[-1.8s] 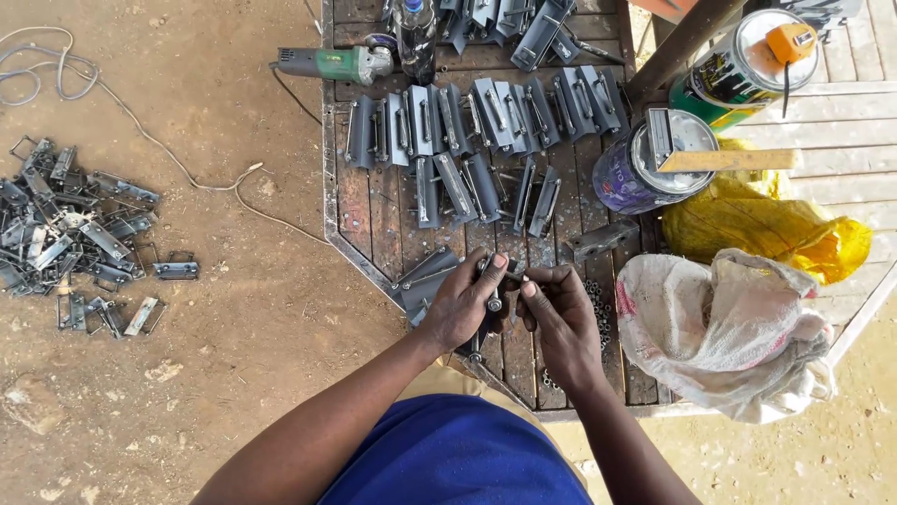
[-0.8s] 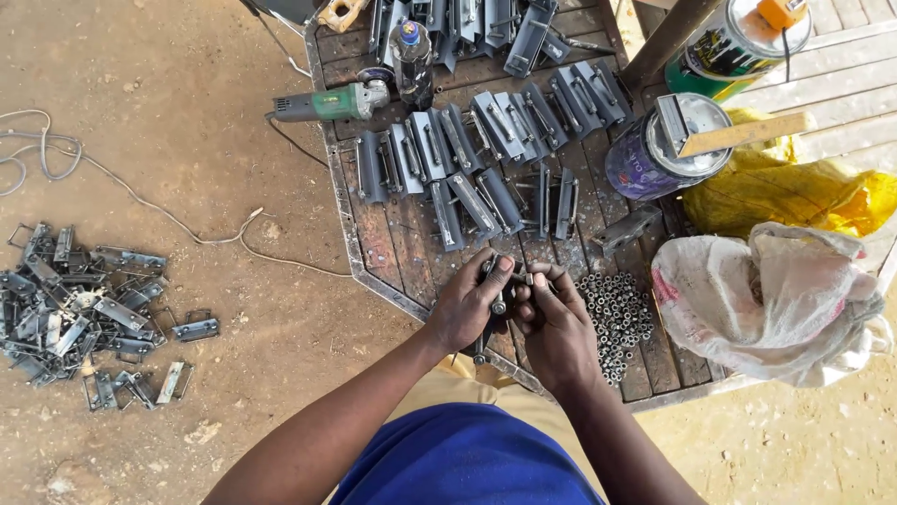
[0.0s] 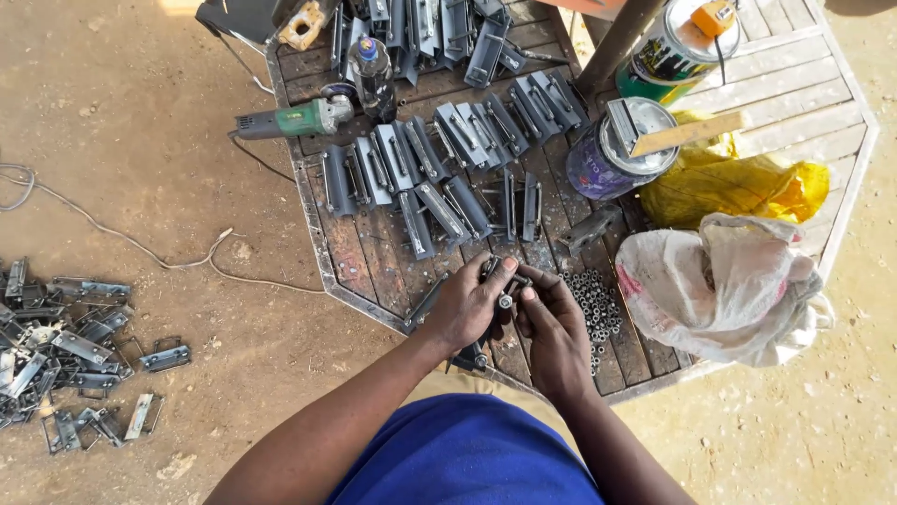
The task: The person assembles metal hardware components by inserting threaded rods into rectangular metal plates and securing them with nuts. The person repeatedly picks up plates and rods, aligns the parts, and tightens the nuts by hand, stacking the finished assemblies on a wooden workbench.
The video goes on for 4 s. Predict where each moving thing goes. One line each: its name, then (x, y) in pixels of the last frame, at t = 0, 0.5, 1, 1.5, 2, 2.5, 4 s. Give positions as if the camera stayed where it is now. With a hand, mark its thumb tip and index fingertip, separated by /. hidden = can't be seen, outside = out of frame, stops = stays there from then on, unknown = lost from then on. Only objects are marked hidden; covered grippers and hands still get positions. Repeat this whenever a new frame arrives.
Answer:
dark metal bracket with threaded rods: (486, 317) (508, 334) (523, 317) (521, 316) (515, 319) (524, 311) (527, 314)
left hand: (515, 257)/(512, 279) (538, 263)/(544, 304) (539, 268)/(520, 274) (544, 276)/(535, 287) (526, 264)/(512, 271) (541, 276)/(532, 284) (551, 273)/(547, 289)
right hand: (524, 294)/(522, 268) (548, 296)/(545, 275) (562, 296)/(553, 280) (554, 295)/(538, 303) (551, 298)/(545, 283) (563, 284)/(545, 303) (569, 280)/(550, 322)

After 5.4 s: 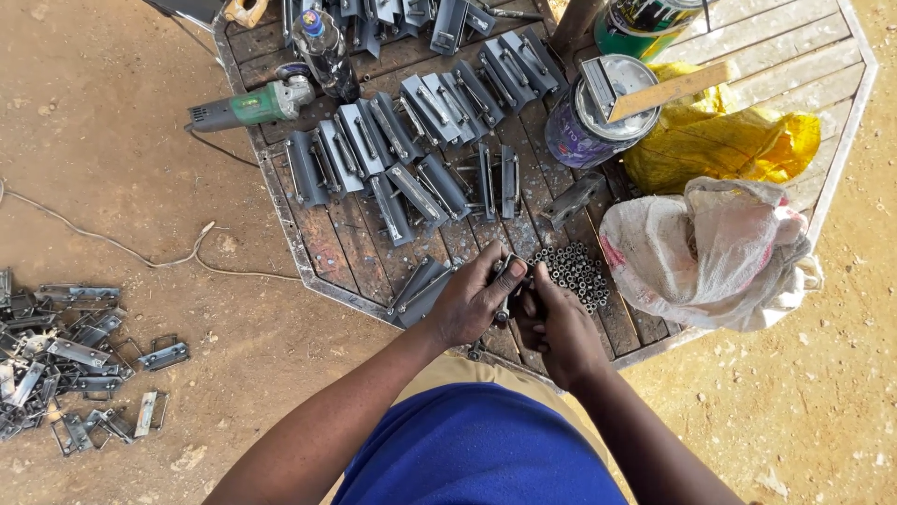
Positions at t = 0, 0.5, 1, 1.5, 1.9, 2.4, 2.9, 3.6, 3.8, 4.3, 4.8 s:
dark metal bracket with threaded rods: (496, 302) (478, 296) (470, 269) (470, 265) (479, 267) (483, 270) (482, 274) (477, 278) (479, 279) (478, 279) (475, 285)
left hand: (517, 263)/(508, 277) (454, 236)/(455, 252) (450, 215)/(450, 210) (456, 216)/(452, 190) (469, 222)/(466, 190) (472, 227)/(472, 194) (471, 229)/(473, 195) (460, 231)/(466, 199) (464, 229)/(469, 200) (462, 231)/(467, 203) (457, 240)/(466, 211)
right hand: (537, 263)/(527, 311) (539, 295)/(527, 280) (508, 307)/(506, 284) (500, 309)/(499, 290) (504, 293)/(499, 330) (504, 296)/(500, 320) (504, 300)/(514, 351) (495, 339)/(499, 312) (505, 303)/(506, 351) (505, 303)/(497, 341) (483, 339)/(493, 322)

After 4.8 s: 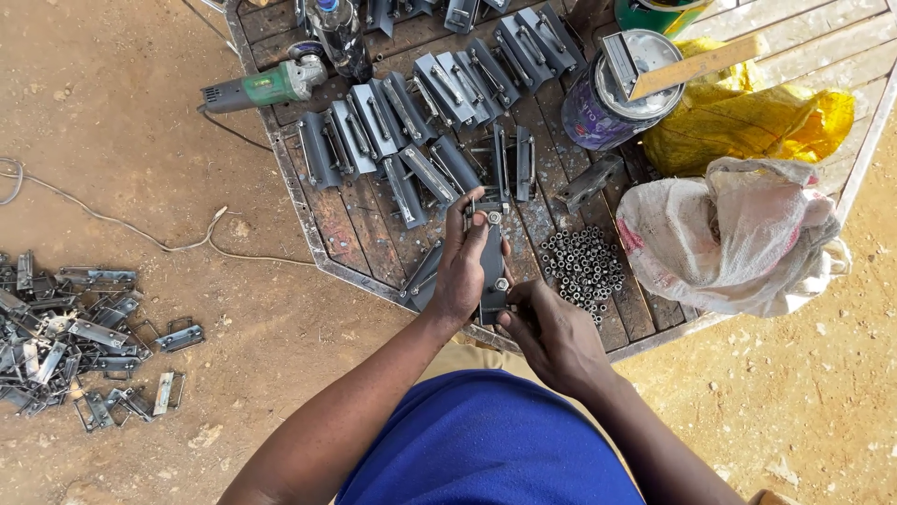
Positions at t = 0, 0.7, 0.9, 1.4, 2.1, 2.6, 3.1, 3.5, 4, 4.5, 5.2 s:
dark metal bracket with threaded rods: (492, 262) (495, 266) (502, 277) (505, 293) (509, 313) stops
gray metal bracket with threaded rods: (526, 163) (526, 163) (526, 163) (526, 163) (548, 162) (566, 203) (529, 249) (494, 263) (484, 283) (485, 276) (501, 282)
left hand: (475, 216)/(484, 187) (507, 247)/(489, 211) (508, 285)/(498, 243) (537, 252)/(512, 222) (553, 152)/(540, 145) (590, 190)/(571, 191) (538, 244)/(515, 235) (510, 253)/(500, 254) (499, 278)/(493, 270) (497, 266)/(488, 259) (504, 240)/(511, 245)
right hand: (500, 317)/(510, 299) (530, 281)/(527, 326) (530, 302)/(528, 326) (560, 316)/(563, 338) (617, 287)/(617, 316) (577, 225)/(569, 228) (587, 296)/(594, 299) (569, 319)/(602, 331) (577, 320)/(601, 317) (610, 322)/(617, 318) (574, 250)/(562, 242)

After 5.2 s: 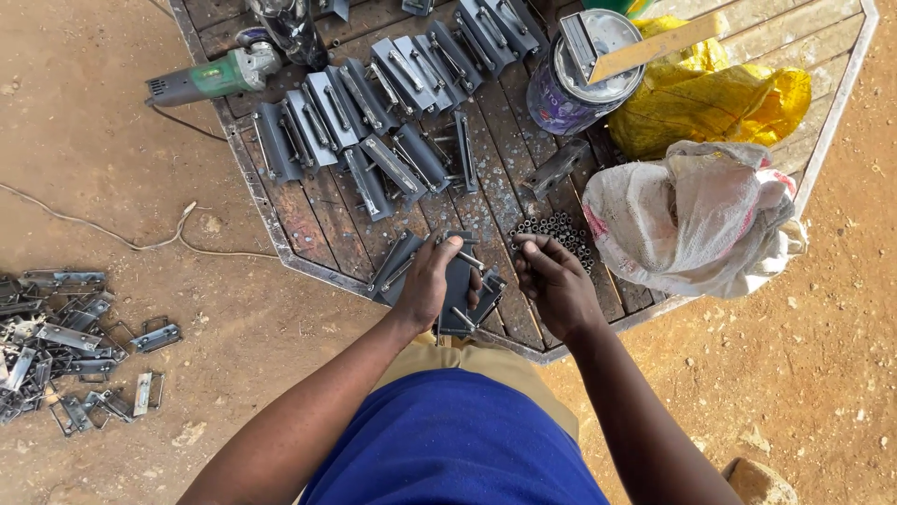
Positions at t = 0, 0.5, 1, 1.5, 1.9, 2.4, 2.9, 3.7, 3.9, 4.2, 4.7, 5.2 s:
gray metal bracket with threaded rods: (454, 283) (455, 280) (451, 283) (456, 277) (449, 276) (446, 281) (451, 282) (449, 285) (451, 286) (451, 282) (420, 264) (419, 259)
left hand: (458, 240)/(467, 243) (455, 242)/(454, 225) (457, 243)/(455, 227) (462, 237)/(458, 218) (457, 237)/(459, 219) (459, 249)/(472, 242) (463, 250)/(476, 239) (462, 259)/(477, 246) (468, 262)/(480, 247) (463, 252)/(471, 243) (407, 208)/(422, 223) (412, 206)/(416, 217)
right hand: (529, 247)/(518, 239) (488, 251)/(486, 242) (474, 254)/(487, 244) (485, 231)/(481, 272) (480, 248)/(480, 247) (483, 245)/(477, 288) (482, 251)/(473, 283) (482, 258)/(476, 285) (479, 257)/(481, 280) (499, 245)/(480, 280) (479, 273)/(478, 266) (453, 305)/(441, 296)

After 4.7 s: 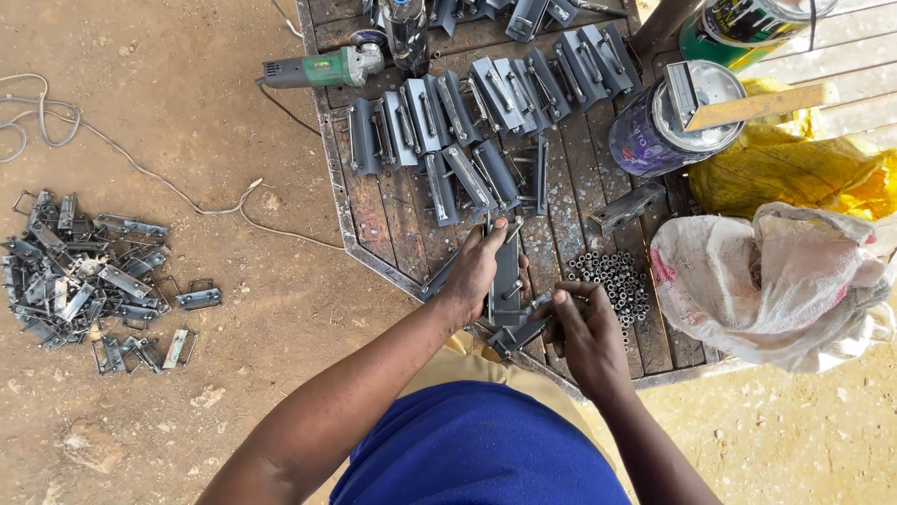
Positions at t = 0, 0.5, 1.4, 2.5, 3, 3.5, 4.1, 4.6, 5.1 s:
gray metal bracket with threaded rods: (505, 274) (504, 269) (520, 266) (516, 261) (514, 266) (516, 271) (518, 283) (528, 293) (507, 284)
left hand: (502, 218)/(509, 235) (507, 216)/(502, 228) (530, 222)/(520, 231) (512, 215)/(510, 227) (508, 216)/(513, 224) (522, 222)/(525, 232) (522, 231)/(527, 241) (548, 253)/(538, 257) (533, 264)/(511, 257)
right hand: (561, 293)/(558, 286) (529, 319)/(517, 308) (540, 296)/(544, 329) (545, 301)/(549, 310) (533, 319)/(540, 309) (529, 298)/(535, 338) (530, 328)/(537, 319) (579, 363)/(593, 364) (575, 332)/(586, 325)

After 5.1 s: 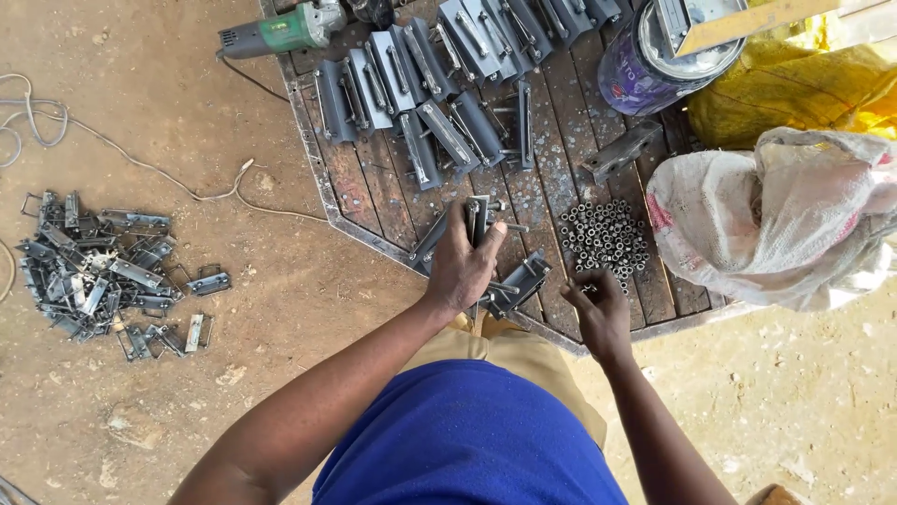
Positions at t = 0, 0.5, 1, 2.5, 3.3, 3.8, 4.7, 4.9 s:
gray metal bracket with threaded rods: (479, 245) (478, 241) (478, 249) (596, 288) (547, 264) (524, 248) (527, 224) (529, 226)
left hand: (503, 222)/(483, 216) (501, 228)/(487, 216) (508, 242)/(489, 234) (592, 308)/(598, 251) (576, 271)/(550, 239) (558, 257)/(529, 244) (556, 230)/(533, 213) (556, 227)/(537, 206)
right hand: (562, 289)/(574, 281) (519, 247)/(535, 231) (501, 256)/(506, 259) (620, 273)/(637, 316) (599, 251)/(608, 266) (573, 259)/(573, 246) (575, 243)/(578, 236) (575, 237)/(578, 228)

